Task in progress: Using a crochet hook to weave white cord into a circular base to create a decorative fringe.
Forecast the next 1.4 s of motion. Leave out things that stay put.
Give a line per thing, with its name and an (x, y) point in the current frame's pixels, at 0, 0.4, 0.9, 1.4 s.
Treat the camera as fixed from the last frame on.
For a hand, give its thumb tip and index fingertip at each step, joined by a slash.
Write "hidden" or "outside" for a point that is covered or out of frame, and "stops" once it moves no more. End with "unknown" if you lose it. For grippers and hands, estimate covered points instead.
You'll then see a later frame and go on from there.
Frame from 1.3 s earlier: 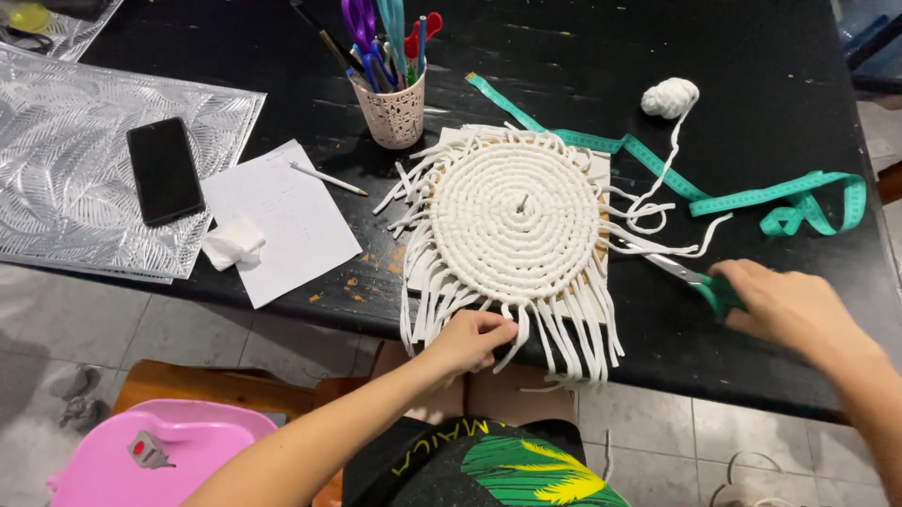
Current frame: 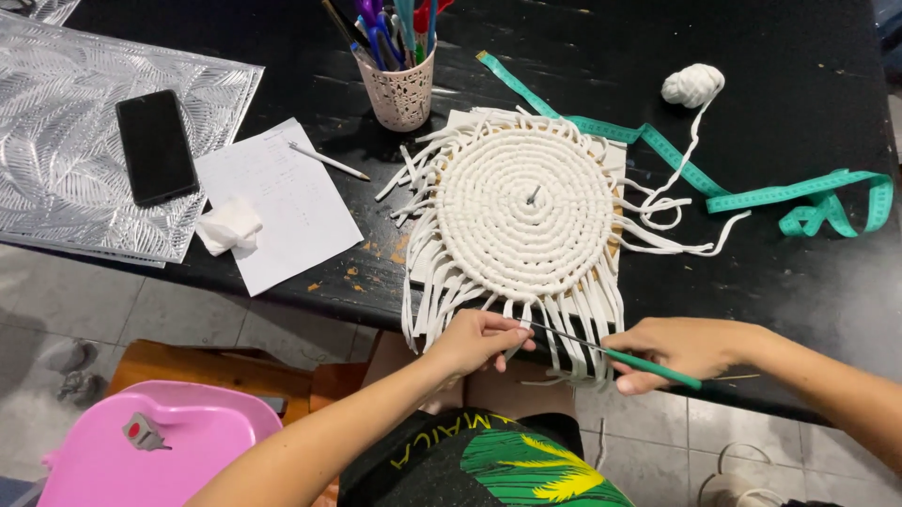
green-handled scissors: (607, 352) (581, 341) (571, 338) (570, 338)
right hand: (613, 391)/(640, 373) (587, 377)/(612, 360) (579, 375)/(601, 357) (575, 374)/(603, 355)

